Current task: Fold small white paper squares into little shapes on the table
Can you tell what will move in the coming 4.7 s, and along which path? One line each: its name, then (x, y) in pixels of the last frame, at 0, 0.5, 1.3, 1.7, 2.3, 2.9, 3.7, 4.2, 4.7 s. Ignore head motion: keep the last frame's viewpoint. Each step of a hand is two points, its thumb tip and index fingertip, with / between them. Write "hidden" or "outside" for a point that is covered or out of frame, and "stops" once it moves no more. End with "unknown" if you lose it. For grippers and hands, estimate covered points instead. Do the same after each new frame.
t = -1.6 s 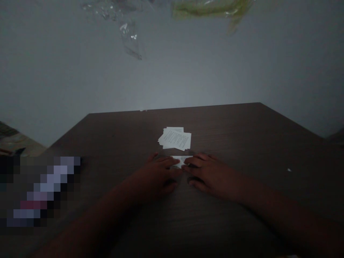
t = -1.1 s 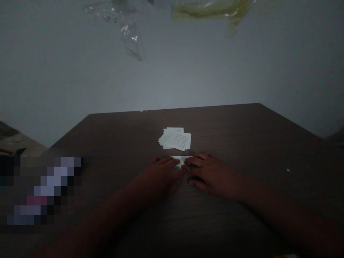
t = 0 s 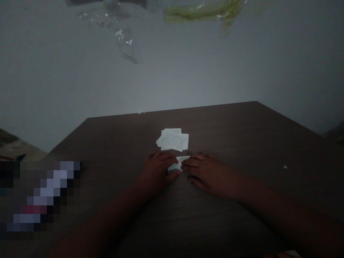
right hand: (188, 179)/(179, 174) (187, 179)/(178, 174) (193, 165)/(187, 165) (193, 161)/(192, 162) (187, 171)/(183, 173) (185, 179)/(181, 174) (184, 179)/(181, 178) (186, 171)/(184, 173) (188, 166)/(186, 169)

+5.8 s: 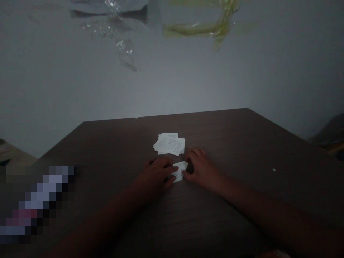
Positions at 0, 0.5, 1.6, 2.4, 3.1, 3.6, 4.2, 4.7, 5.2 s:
small folded white paper: (179, 171) (179, 170) (174, 174) stops
left hand: (169, 177)/(177, 171) (169, 177)/(177, 171) (165, 185)/(173, 175) (156, 180)/(169, 178) (163, 187)/(171, 181) (162, 186)/(171, 182) (163, 185)/(174, 177) stops
right hand: (186, 170)/(184, 163) (189, 163)/(188, 158) (186, 180)/(177, 182) (182, 187)/(171, 180) (178, 190)/(171, 180) (179, 190)/(170, 179) (178, 192)/(171, 182) (180, 189)/(178, 185) (179, 185)/(176, 177)

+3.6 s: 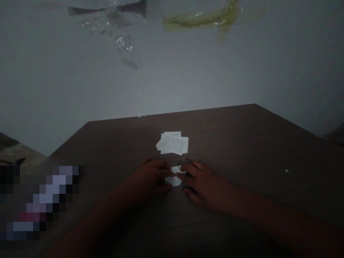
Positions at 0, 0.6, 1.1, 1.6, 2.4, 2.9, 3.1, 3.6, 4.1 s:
left hand: (165, 186)/(174, 182) (167, 185)/(178, 176) stops
right hand: (183, 190)/(173, 179) (181, 192)/(174, 181) (184, 190)/(181, 185) (182, 185)/(179, 176) (185, 188)/(185, 186) (185, 188)/(186, 188) (185, 189)/(183, 186) (190, 176)/(190, 179) (186, 184)/(180, 180)

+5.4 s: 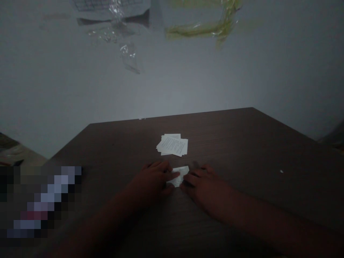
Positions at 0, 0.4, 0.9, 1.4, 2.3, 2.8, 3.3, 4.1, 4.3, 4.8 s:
left hand: (168, 187)/(179, 176) (168, 187)/(178, 177) (168, 186)/(178, 176) (169, 186)/(178, 176) (167, 188)/(177, 177) (163, 186)/(171, 180) (166, 182)/(168, 185) (170, 176)/(170, 181) (169, 177)/(171, 180) (168, 178)/(171, 177)
right hand: (189, 193)/(181, 192) (188, 187)/(182, 188) (191, 178)/(187, 182) (187, 173)/(184, 169) (188, 168)/(184, 166) (185, 187)/(177, 186) (185, 190)/(179, 192) stops

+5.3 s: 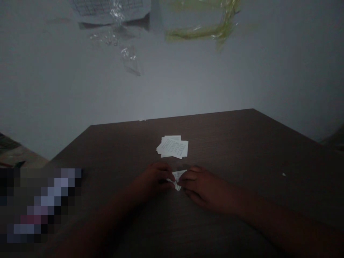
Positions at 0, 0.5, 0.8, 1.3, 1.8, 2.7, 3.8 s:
right hand: (185, 192)/(175, 192) (185, 190)/(174, 187) (185, 189)/(174, 189) (186, 194)/(177, 198) (187, 194)/(181, 200) (188, 195)/(182, 199) unknown

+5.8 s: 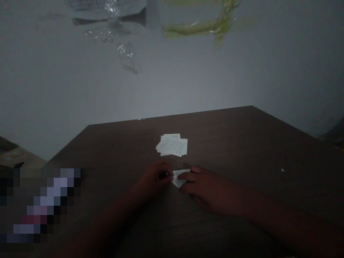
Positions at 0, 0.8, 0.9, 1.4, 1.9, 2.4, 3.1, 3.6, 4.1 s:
left hand: (166, 177)/(170, 178) (170, 183)/(175, 181) (172, 184)/(175, 182) (165, 177)/(172, 179) (169, 176)/(171, 177) (168, 172)/(170, 175) (167, 181)/(173, 175) (170, 184)/(176, 180) (172, 185)/(179, 180)
right hand: (189, 194)/(181, 197) (190, 188)/(179, 191) (190, 188)/(183, 195) (190, 189)/(183, 194) (189, 189)/(180, 191) (189, 189)/(181, 193) (184, 187)/(172, 182) (181, 182)/(178, 181) (182, 182)/(182, 180)

